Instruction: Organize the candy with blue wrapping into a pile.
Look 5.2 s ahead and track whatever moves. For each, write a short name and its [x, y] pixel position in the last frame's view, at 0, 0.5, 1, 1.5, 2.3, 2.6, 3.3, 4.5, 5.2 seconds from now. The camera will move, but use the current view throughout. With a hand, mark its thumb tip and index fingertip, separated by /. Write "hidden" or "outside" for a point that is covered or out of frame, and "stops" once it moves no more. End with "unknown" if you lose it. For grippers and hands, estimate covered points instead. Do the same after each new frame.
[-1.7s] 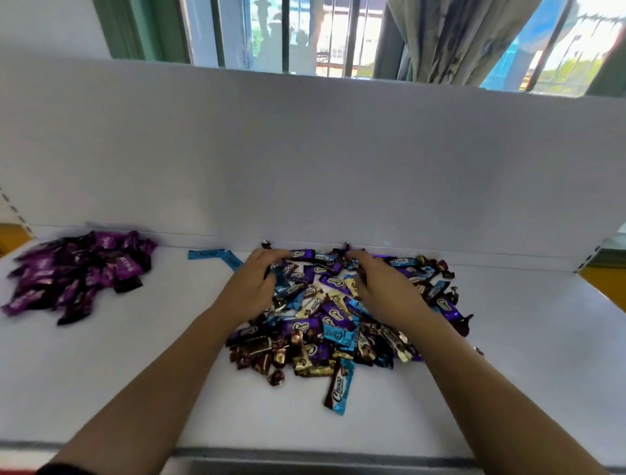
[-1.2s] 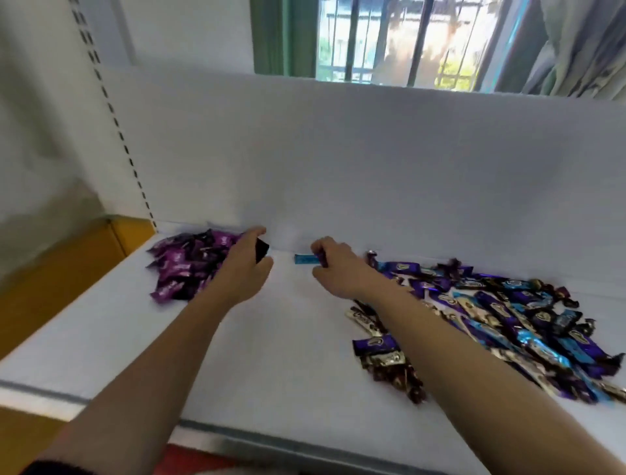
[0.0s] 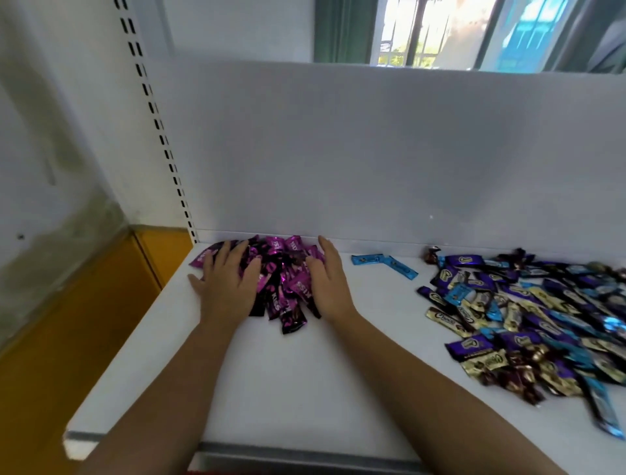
handful of blue candies: [384, 262] [384, 262] [412, 274] [432, 285] [431, 283] [436, 286] [468, 304] [544, 331] hidden
handful of blue candies: hidden hidden [492, 296] [471, 286] [443, 272] [470, 263] [510, 310] [563, 314] [613, 383]
left hand: [254, 259]/[244, 240] [340, 263]/[334, 250] [411, 274]/[405, 252] [427, 280]/[422, 272] [446, 294]/[434, 285] [438, 288]/[427, 281] [488, 308]/[474, 317] [579, 358]/[559, 348] [613, 359]/[563, 340]
right hand: [309, 258]/[319, 239] [396, 283]/[391, 262] [486, 304]/[470, 292] [515, 265]/[519, 267] [444, 278]/[452, 267] [471, 270]/[472, 266] [507, 344]/[503, 329] [568, 324]/[572, 306] [602, 404]/outside

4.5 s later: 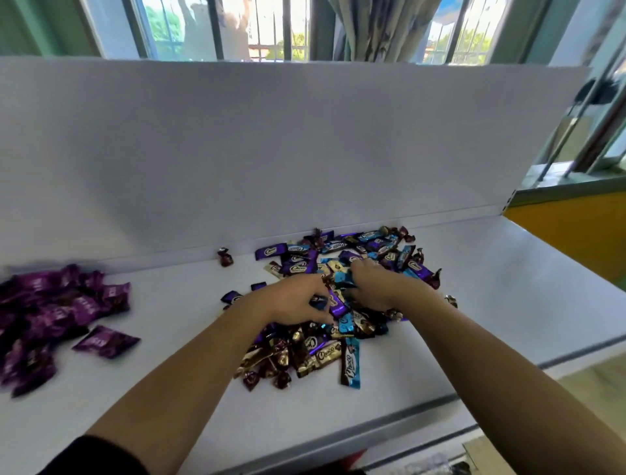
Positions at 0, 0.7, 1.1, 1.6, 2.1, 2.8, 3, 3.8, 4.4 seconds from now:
handful of blue candies: [318, 302] hidden hidden [333, 266] [344, 269] [360, 272] [366, 277] [370, 239] [387, 238]
handful of blue candies: [344, 279] [355, 335] [400, 312] [381, 301] [388, 276] [383, 272] [397, 253] [409, 259] [411, 236]
left hand: [336, 320]/[326, 315] [362, 312]/[328, 306] [354, 316]/[331, 312] [336, 271]/[325, 272] [352, 270]/[354, 272] [368, 281]/[359, 279] [381, 292]/[370, 282] [382, 240]/[367, 247] [395, 248]/[382, 243]
right hand: [344, 288]/[353, 270] [346, 357]/[366, 345] [390, 323]/[392, 323] [373, 308]/[390, 311] [384, 287]/[386, 286] [380, 288]/[384, 272] [390, 265]/[399, 268] [401, 276]/[421, 266] [417, 252]/[417, 248]

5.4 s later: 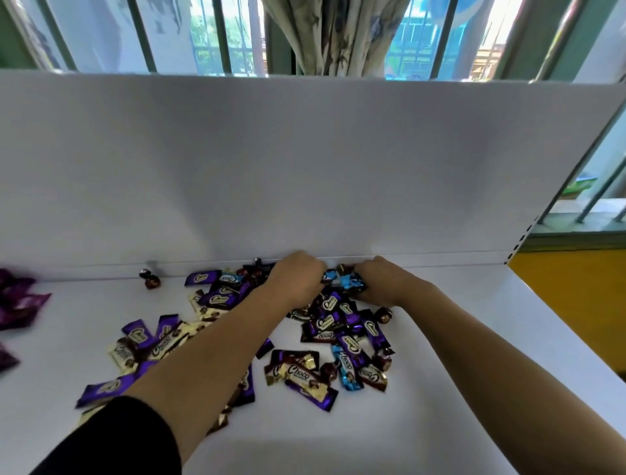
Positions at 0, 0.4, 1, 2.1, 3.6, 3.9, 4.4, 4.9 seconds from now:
handful of blue candies: [328, 275] [273, 252] [229, 276] [256, 290] [266, 286] [270, 284] [232, 283] [217, 294]
handful of blue candies: [351, 282] [355, 288] [338, 256] [315, 270] [340, 262] [344, 287] [327, 335] [300, 290]
left hand: [323, 278]/[320, 270] [289, 261]/[272, 257] [230, 284]/[228, 276] [250, 299]/[265, 281] [274, 304]/[258, 300] [271, 297]/[263, 288] [242, 291]/[236, 298] [223, 304]/[221, 307]
right hand: [348, 293]/[354, 285] [354, 306]/[356, 286] [338, 276]/[344, 271] [307, 286]/[316, 266] [326, 286]/[340, 284] [342, 318]/[351, 312] [336, 365]/[340, 332] [301, 323]/[312, 299]

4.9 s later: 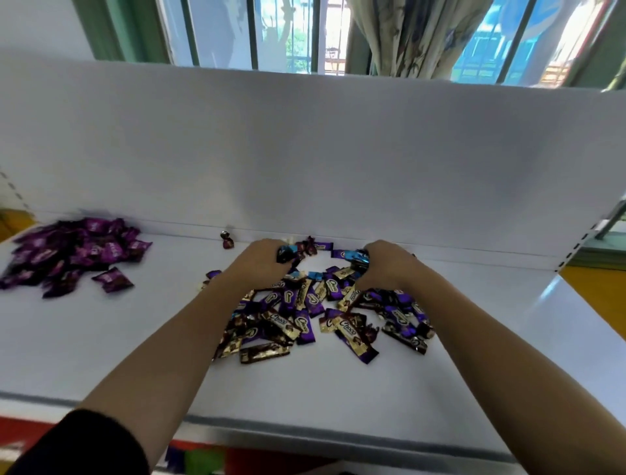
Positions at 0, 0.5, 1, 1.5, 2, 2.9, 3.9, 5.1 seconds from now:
handful of blue candies: [286, 254] [294, 264] [291, 239] [296, 260] [299, 268] [251, 232] [202, 271] [180, 241]
handful of blue candies: [356, 259] [316, 267] [346, 230] [344, 248] [352, 254] [344, 248] [254, 278] [202, 251]
left hand: [290, 262]/[287, 265] [293, 276]/[298, 269] [294, 252]/[296, 249] [298, 272]/[289, 271] [299, 289]/[293, 278] [268, 235]/[262, 244] [199, 282]/[199, 275] [205, 259]/[205, 231]
right hand: [355, 286]/[365, 269] [318, 285]/[325, 271] [334, 241]/[334, 237] [335, 259]/[341, 258] [345, 260]/[348, 261] [322, 261]/[336, 260] [247, 292]/[254, 285] [198, 236]/[189, 242]

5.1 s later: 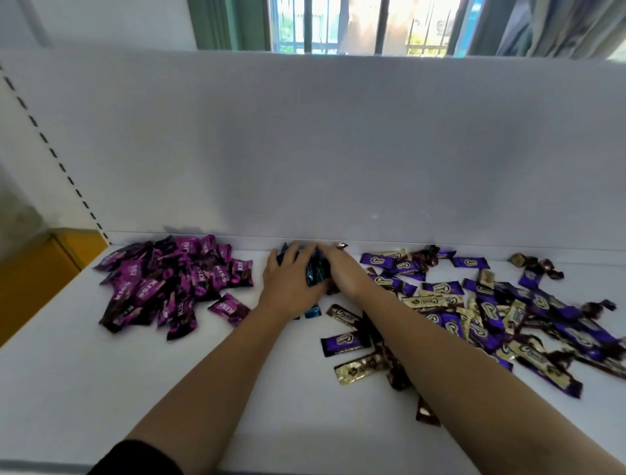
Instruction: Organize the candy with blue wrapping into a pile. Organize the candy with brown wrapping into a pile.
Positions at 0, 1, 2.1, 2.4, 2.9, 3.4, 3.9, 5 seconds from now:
pile of mixed candies: [460, 313] [481, 319] [514, 305] [518, 312] stops
handful of blue candies: [291, 259] [288, 276] stops
handful of brown candies: hidden hidden [413, 262] [414, 265] [479, 279] [482, 293] [514, 308] [451, 250]
handful of brown candies: hidden hidden hidden hidden [530, 313] outside outside outside
left hand: [331, 279]/[312, 244] [377, 292]/[369, 272] [427, 261]/[408, 250] [427, 260]/[418, 261] [486, 285]/[482, 286] [495, 293]/[492, 291] [520, 306]/[516, 309] [455, 252]/[452, 251]
right hand: [321, 253]/[305, 259] [359, 333]/[349, 301] [484, 335]/[456, 310] [529, 276]/[507, 267] [526, 331]/[509, 313] [600, 299]/[609, 311] [608, 295]/[610, 324] outside

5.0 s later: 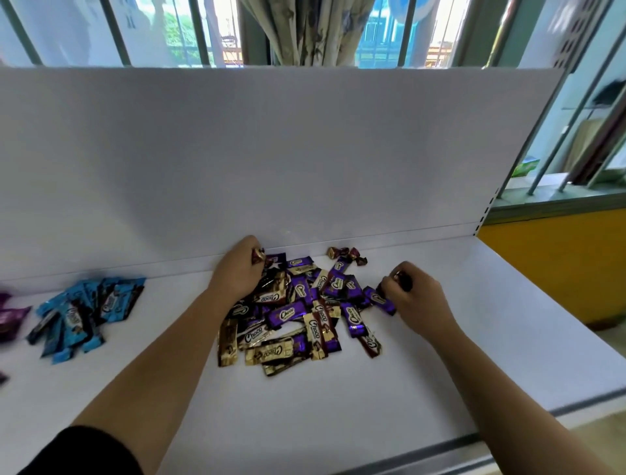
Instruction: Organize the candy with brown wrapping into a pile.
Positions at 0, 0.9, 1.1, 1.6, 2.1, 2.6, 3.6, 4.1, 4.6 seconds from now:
handful of brown candies: [257, 256] [282, 228] [324, 242] [348, 254] [304, 226] [263, 259] [179, 279] [170, 272] [212, 271]
handful of brown candies: [401, 279] [365, 244] [352, 254] [368, 250] [360, 243] [321, 262] [208, 256] [192, 276] [229, 266]
left hand: [261, 257]/[258, 257] [290, 227]/[299, 227] [327, 246]/[324, 244] [337, 258]/[338, 246] [303, 231]/[305, 221] [257, 264]/[250, 264] [189, 274]/[185, 275] [210, 286]/[192, 260] [224, 272]/[208, 262]
right hand: [386, 280]/[393, 288] [352, 250]/[356, 245] [343, 256]/[351, 249] [358, 258]/[361, 250] [345, 249]/[352, 251] [305, 269]/[312, 265] [194, 267]/[203, 267] [201, 265]/[189, 260] [241, 273]/[236, 247]

